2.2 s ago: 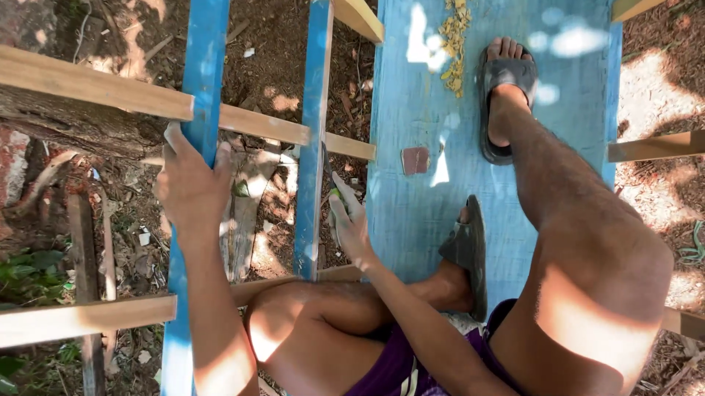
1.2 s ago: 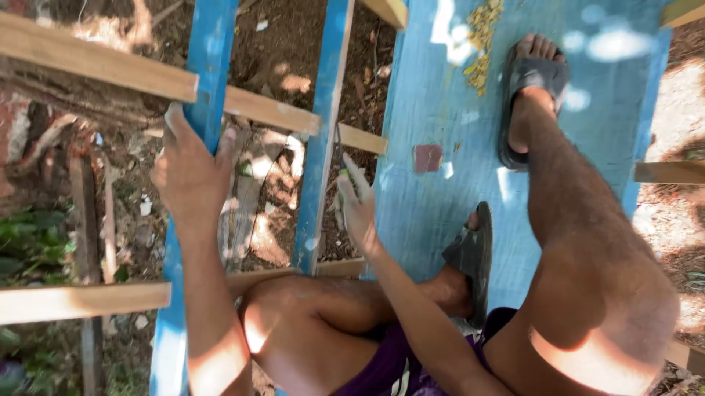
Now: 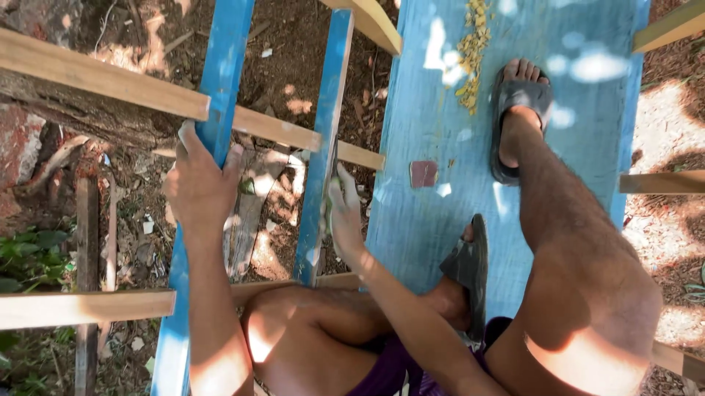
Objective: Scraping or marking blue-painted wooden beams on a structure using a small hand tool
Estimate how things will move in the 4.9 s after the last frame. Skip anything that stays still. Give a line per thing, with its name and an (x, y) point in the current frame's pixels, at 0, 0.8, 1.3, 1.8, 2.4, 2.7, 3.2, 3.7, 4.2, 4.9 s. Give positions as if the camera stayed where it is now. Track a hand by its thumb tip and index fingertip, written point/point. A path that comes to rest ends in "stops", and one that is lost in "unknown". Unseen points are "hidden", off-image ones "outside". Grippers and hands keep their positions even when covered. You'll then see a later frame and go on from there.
green-handled chisel: (335, 185) (333, 181) (336, 182) (343, 177) (220, 181) (218, 193) (191, 205) (195, 207) (205, 210) (201, 213)
small reddish-brown sandpaper piece: (423, 174) (423, 174) (423, 174) (423, 174) (423, 174) (409, 189) (324, 171) (315, 134) (327, 139) (330, 142)
left hand: (237, 147)/(189, 127) (241, 148)/(194, 127) (241, 149)/(192, 129) (239, 150)/(186, 129) (222, 147)/(214, 161) (207, 162)/(192, 158) (169, 178)/(197, 187) (174, 173)/(203, 188) (184, 170)/(214, 186) (180, 172)/(211, 191)
right hand: (336, 181)/(338, 165) (336, 172)/(342, 156) (344, 164)/(343, 153) (342, 161)/(346, 147) (391, 169)/(409, 151) (400, 189)/(414, 178) (340, 146)/(339, 144) (311, 144)/(318, 138) (325, 162)/(313, 136) (344, 183)/(318, 146)

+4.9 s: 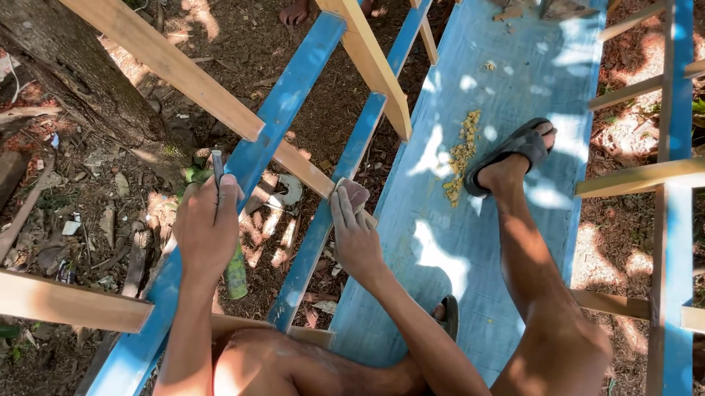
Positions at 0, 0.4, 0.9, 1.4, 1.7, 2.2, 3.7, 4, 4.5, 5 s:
green-handled chisel: (227, 225) (227, 224) (228, 228) (228, 228) (228, 229) (225, 229) (239, 223) (240, 230) stops
small reddish-brown sandpaper piece: (354, 195) (377, 177) (356, 215) (361, 204) (363, 197) (363, 200) (364, 210) (368, 207) (364, 213) (364, 215)
left hand: (227, 180)/(243, 207) (221, 182)/(239, 203) (225, 181)/(244, 208) (221, 184)/(245, 207) (221, 186)/(246, 210) (217, 185)/(243, 208) (225, 186)/(241, 220) (235, 171)/(247, 206) (236, 187)/(242, 225) (237, 186)/(245, 218)
right hand: (346, 236)/(334, 196) (377, 202)/(367, 175) (343, 223)/(353, 203) (328, 236)/(353, 202) (333, 234)/(351, 198) (349, 203)/(355, 191) (356, 200)/(353, 205) (360, 195)/(355, 199) (357, 202)/(354, 205) (356, 202)/(354, 204)

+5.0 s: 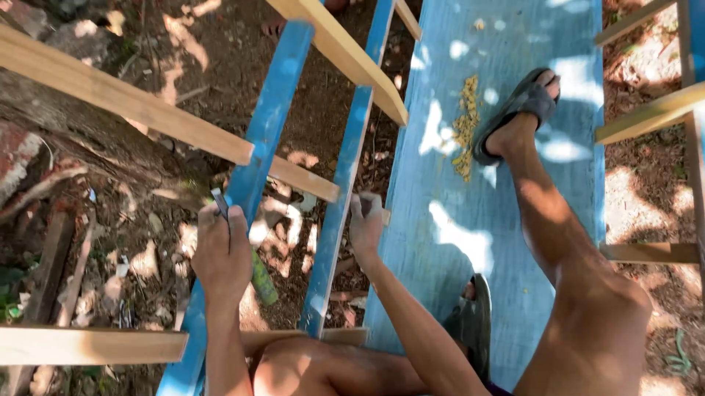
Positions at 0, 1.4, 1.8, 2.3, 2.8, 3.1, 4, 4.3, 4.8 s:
small reddish-brown sandpaper piece: (365, 206) (389, 205) (402, 224) (385, 205) (381, 208) (381, 210) (372, 208) (368, 202) (375, 203)
right hand: (357, 195)/(357, 197) (373, 200)/(384, 200) (391, 216)/(407, 217) (366, 228)/(386, 204) (347, 228)/(377, 199) (347, 232)/(381, 201) (340, 244)/(372, 200) (357, 215)/(367, 197) (360, 223)/(364, 196)

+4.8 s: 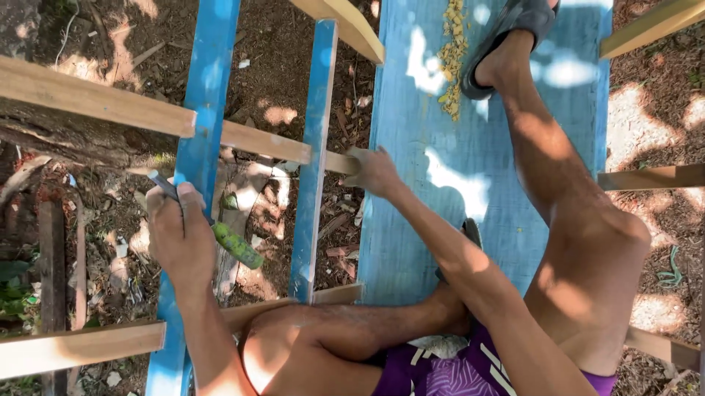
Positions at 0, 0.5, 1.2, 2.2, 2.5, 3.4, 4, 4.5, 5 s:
small reddish-brown sandpaper piece: (355, 158) (358, 160) (337, 159) (350, 159) (348, 162) (329, 158) (348, 160) (354, 163) (358, 166)
left hand: (179, 191)/(204, 211) (177, 190)/(199, 207) (172, 188)/(192, 202) (182, 186)/(185, 196) (180, 188)/(196, 217) (178, 180)/(201, 222) (187, 187)/(208, 220) (188, 190)/(204, 225) (192, 189)/(201, 226)
right hand: (340, 183)/(342, 153) (341, 194)/(341, 150) (337, 188)/(337, 149) (350, 177)/(342, 149) (336, 182)/(336, 159) (308, 190)/(319, 145) (338, 191)/(340, 151) (347, 183)/(347, 157) (345, 189)/(349, 151)

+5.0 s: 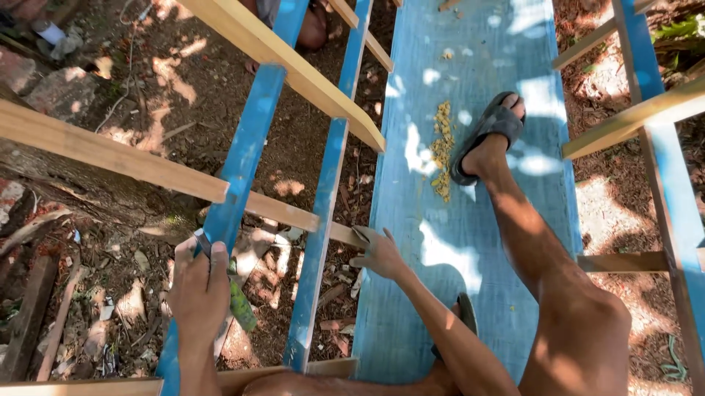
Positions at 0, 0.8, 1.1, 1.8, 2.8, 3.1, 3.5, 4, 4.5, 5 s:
green-handled chisel: (227, 282) (224, 277) (227, 279) (227, 281) (225, 275) (227, 269) (228, 273) (228, 270) stops
small reddish-brown sandpaper piece: (361, 236) (356, 232) (360, 236) (351, 230) (337, 228) (346, 227) (344, 227) (337, 227) (344, 229) (353, 232)
left hand: (218, 247)/(218, 283) (217, 248)/(224, 267) (216, 245)/(223, 276) (216, 247)/(221, 258) (216, 243)/(221, 253) (212, 245)/(226, 276) stops
right hand: (348, 258)/(353, 223) (343, 254)/(350, 223) (346, 254)/(351, 227) (346, 223)/(352, 233) (332, 249)/(327, 222) (343, 249)/(336, 213) (333, 252)/(333, 215) (328, 250)/(325, 227) (333, 250)/(335, 215) (340, 257)/(346, 225)

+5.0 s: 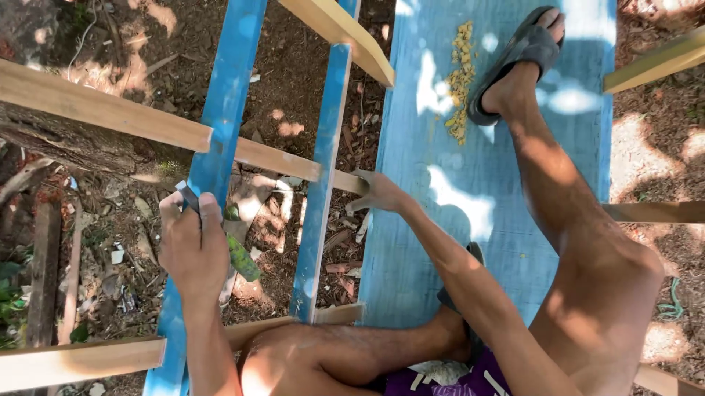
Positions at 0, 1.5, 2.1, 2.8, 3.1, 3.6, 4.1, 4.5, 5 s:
small reddish-brown sandpaper piece: (359, 184) (387, 191) (346, 171) (345, 167) (348, 161) (352, 169) (352, 178) (368, 190) (347, 194)
right hand: (345, 211)/(351, 176) (380, 198)/(381, 178) (342, 219)/(341, 176) (339, 215)/(337, 169) (328, 208)/(340, 162) (335, 213)/(343, 166) (333, 223)/(344, 176) (347, 216)/(363, 184) (335, 216)/(352, 180)

